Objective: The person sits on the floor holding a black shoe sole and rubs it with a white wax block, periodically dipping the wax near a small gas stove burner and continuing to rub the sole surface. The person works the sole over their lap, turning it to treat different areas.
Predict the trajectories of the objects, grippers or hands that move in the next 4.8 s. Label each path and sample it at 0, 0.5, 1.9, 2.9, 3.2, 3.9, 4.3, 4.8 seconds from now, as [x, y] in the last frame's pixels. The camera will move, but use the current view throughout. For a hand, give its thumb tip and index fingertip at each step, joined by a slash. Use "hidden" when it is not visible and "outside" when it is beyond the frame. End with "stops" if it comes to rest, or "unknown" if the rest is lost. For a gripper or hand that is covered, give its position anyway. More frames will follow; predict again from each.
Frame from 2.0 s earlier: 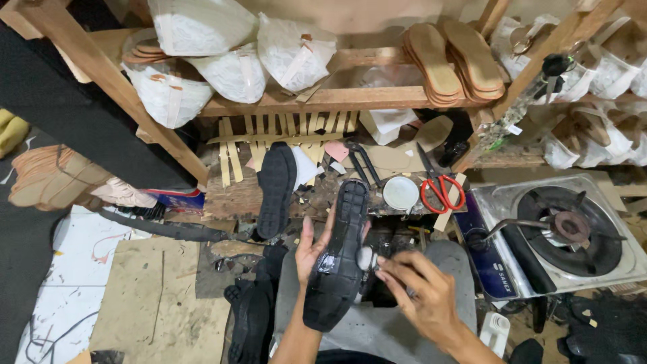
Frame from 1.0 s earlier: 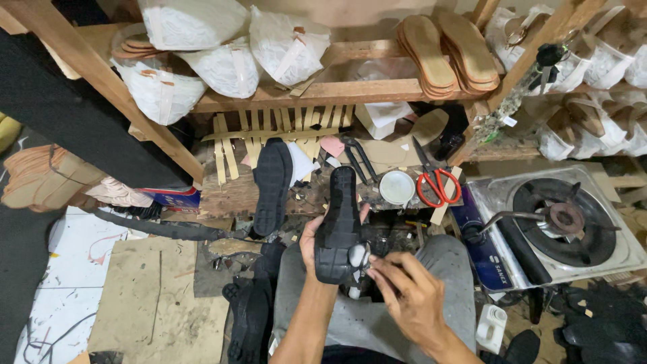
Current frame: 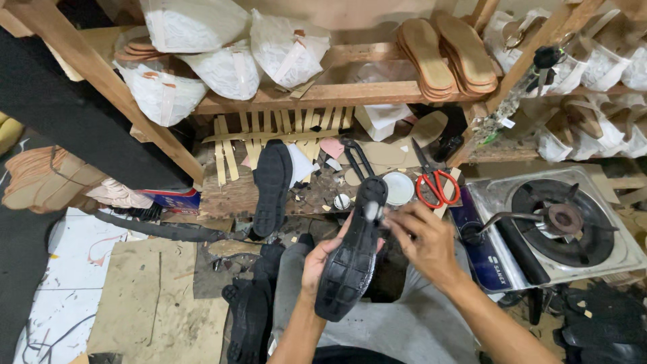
black rubber shoe sole: [354, 249] [347, 262] hidden hidden hidden hidden hidden hidden
black rubber shoe sole: [272, 187] [272, 187] [274, 185] [355, 236] [361, 229] [363, 231] [350, 218] [338, 219]
white-tipped applicator with yellow handle: [374, 212] [369, 228] [410, 192] [357, 229] [347, 239] [364, 223] [335, 268] [356, 253]
left hand: [337, 241]/[361, 209] [329, 254]/[356, 221] [279, 205]/[259, 182] [336, 228]/[357, 221] [342, 227]/[358, 212] [345, 214]/[374, 210] [326, 208]/[352, 199] [313, 205]/[342, 192]
right hand: [386, 228]/[384, 216] [386, 234]/[386, 223] [413, 194]/[417, 186] [374, 238]/[374, 224] [366, 252]/[365, 240] [375, 243]/[375, 231] [354, 282]/[354, 269] [372, 272]/[369, 259]

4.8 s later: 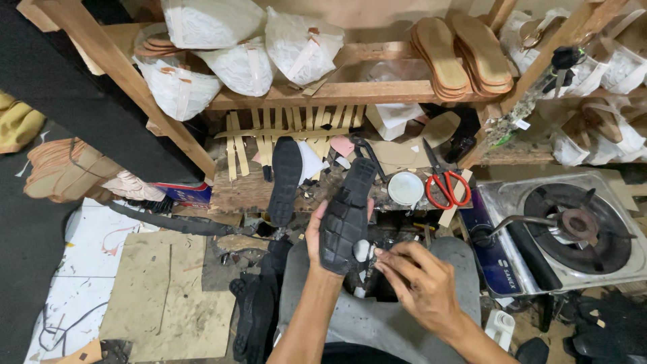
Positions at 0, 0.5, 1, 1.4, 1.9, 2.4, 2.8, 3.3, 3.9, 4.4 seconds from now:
black rubber shoe sole: [347, 216] [353, 226] [332, 269] [345, 260] [350, 264] [346, 270] [340, 268] [336, 265] [348, 244] [346, 231]
white-tipped applicator with yellow handle: [364, 251] [380, 219] [410, 195] [369, 219] [364, 224] [367, 212] [383, 202] [359, 254] [371, 220] [344, 282]
left hand: [322, 202]/[351, 191] [326, 210]/[358, 202] [324, 234]/[340, 206] [324, 218]/[355, 197] [310, 217]/[363, 198] [308, 222]/[360, 205] [299, 224]/[352, 205] [298, 222]/[349, 205] [321, 227]/[351, 207] [320, 222]/[348, 195]
right hand: [379, 271]/[377, 258] [395, 236]/[396, 224] [412, 196]/[413, 190] [387, 232]/[389, 220] [377, 240]/[376, 228] [384, 223]/[384, 213] [394, 220]/[394, 207] [378, 262]/[378, 250] [388, 237]/[386, 227] [363, 293]/[362, 279]

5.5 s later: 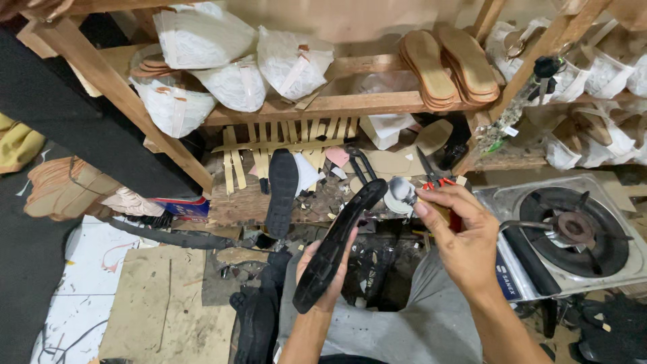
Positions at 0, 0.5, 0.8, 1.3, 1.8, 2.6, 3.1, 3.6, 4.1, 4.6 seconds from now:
black rubber shoe sole: [338, 244] [331, 230] [329, 225] [327, 226] [325, 225] [338, 243] [532, 316] hidden hidden hidden
black rubber shoe sole: [282, 192] [282, 192] [282, 192] [282, 192] [282, 192] [282, 192] [282, 192] [283, 189] [261, 260] [341, 256]
white-tipped applicator with yellow handle: [403, 191] [403, 192] [392, 200] [396, 205] [392, 205] [342, 285] [415, 306] [426, 223] [406, 196] [380, 210]
left hand: [319, 239]/[338, 218] [317, 231]/[340, 204] [321, 230]/[341, 199] [317, 235]/[342, 196] [317, 235]/[337, 194] [317, 234]/[347, 221] [451, 307]/[457, 272] [294, 224]/[273, 205] [234, 235]/[238, 223] [319, 243]/[335, 221]
right hand: [421, 206]/[421, 192] [418, 210]/[419, 197] [409, 219]/[411, 204] [414, 222]/[416, 207] [410, 223]/[411, 207] [359, 289]/[358, 278] [433, 329]/[436, 310] [434, 236]/[436, 226] [409, 199]/[408, 191] [391, 222]/[394, 209]

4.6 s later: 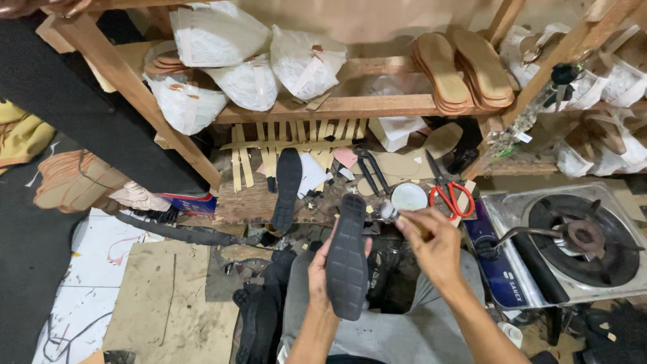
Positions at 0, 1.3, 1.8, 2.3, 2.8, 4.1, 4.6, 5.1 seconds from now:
black rubber shoe sole: [348, 258] [366, 246] [364, 242] [348, 231] [353, 240] [350, 271] [347, 280] [350, 288]
white-tipped applicator with yellow handle: [388, 212] [341, 303] [343, 281] [367, 267] [361, 277] [371, 252] [355, 290] [398, 225]
left hand: [326, 244]/[341, 222] [317, 229]/[368, 212] [321, 219]/[362, 204] [312, 213]/[352, 198] [322, 229]/[359, 212] [336, 244]/[362, 209] [330, 253]/[360, 213] [330, 265]/[362, 221]
right hand: [398, 225]/[402, 212] [360, 308]/[360, 293] [362, 301]/[364, 289] [377, 287]/[378, 274] [384, 281]/[387, 267] [387, 269]/[389, 258] [379, 294]/[375, 282] [413, 247]/[414, 235]

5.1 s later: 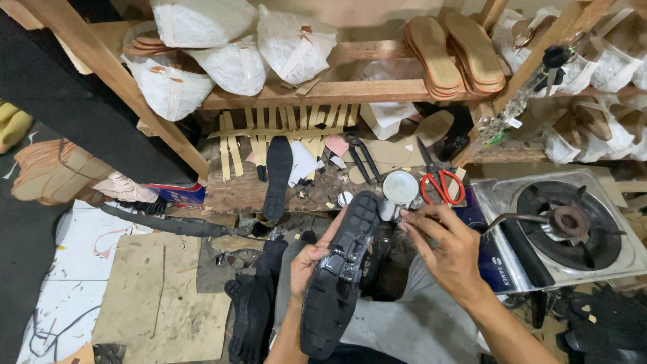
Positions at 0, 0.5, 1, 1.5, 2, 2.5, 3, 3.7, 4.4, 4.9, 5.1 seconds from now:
black rubber shoe sole: [341, 273] [340, 280] [344, 284] [341, 276] [350, 285] [347, 276] [348, 278] [342, 273] [336, 244] [348, 251] [343, 248]
white-tipped applicator with yellow handle: [389, 211] [394, 204] [362, 224] [381, 227] [373, 212] [338, 269] [359, 227] [341, 284] [339, 286] [346, 249] [333, 279]
left hand: [321, 252]/[353, 208] [318, 263]/[357, 215] [324, 269]/[361, 221] [318, 265]/[350, 214] [317, 234]/[362, 220] [304, 229]/[360, 214] [305, 229]/[357, 215] [302, 228]/[344, 216] [295, 224]/[345, 218] [301, 229]/[352, 214] [297, 235]/[347, 219]
right hand: [404, 233]/[405, 221] [408, 220]/[408, 206] [383, 237]/[384, 224] [396, 239]/[398, 225] [383, 232]/[384, 219] [358, 277]/[354, 264] [373, 246]/[373, 232] [357, 290]/[357, 278] [361, 294]/[359, 281] [356, 268]/[357, 256] [352, 282]/[351, 268]

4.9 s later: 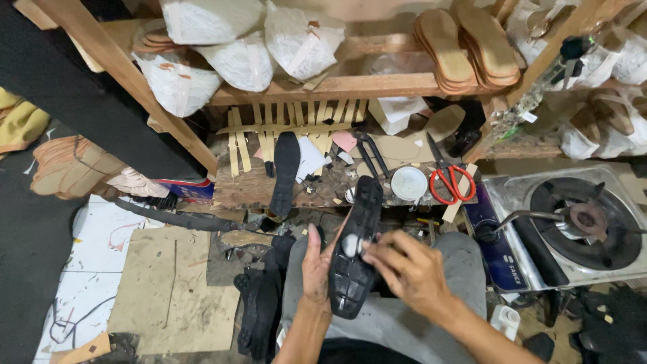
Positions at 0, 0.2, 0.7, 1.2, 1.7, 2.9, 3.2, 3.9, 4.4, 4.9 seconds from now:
black rubber shoe sole: [285, 173] [285, 173] [285, 173] [285, 173] [287, 170] [313, 277] [345, 246] [365, 234] [369, 232] [362, 222]
white-tipped applicator with yellow handle: [353, 246] [340, 276] [390, 221] [498, 233] [437, 210] [410, 186] [396, 187] [366, 221] [359, 234] [345, 278]
left hand: [308, 226]/[360, 211] [304, 231]/[354, 215] [320, 232]/[367, 229] [504, 317]/[507, 288] [299, 200]/[278, 178] [296, 264]/[315, 255] [332, 233]/[341, 211] [349, 220]/[360, 193] [350, 218]/[365, 191] [346, 210]/[359, 187]
right hand: [364, 265]/[364, 253] [359, 279]/[358, 265] [410, 232]/[408, 217] [520, 256]/[525, 237] [447, 223]/[447, 211] [408, 185]/[410, 179] [398, 194]/[405, 182] [373, 240]/[375, 226] [371, 251]/[373, 233] [358, 285]/[355, 267]

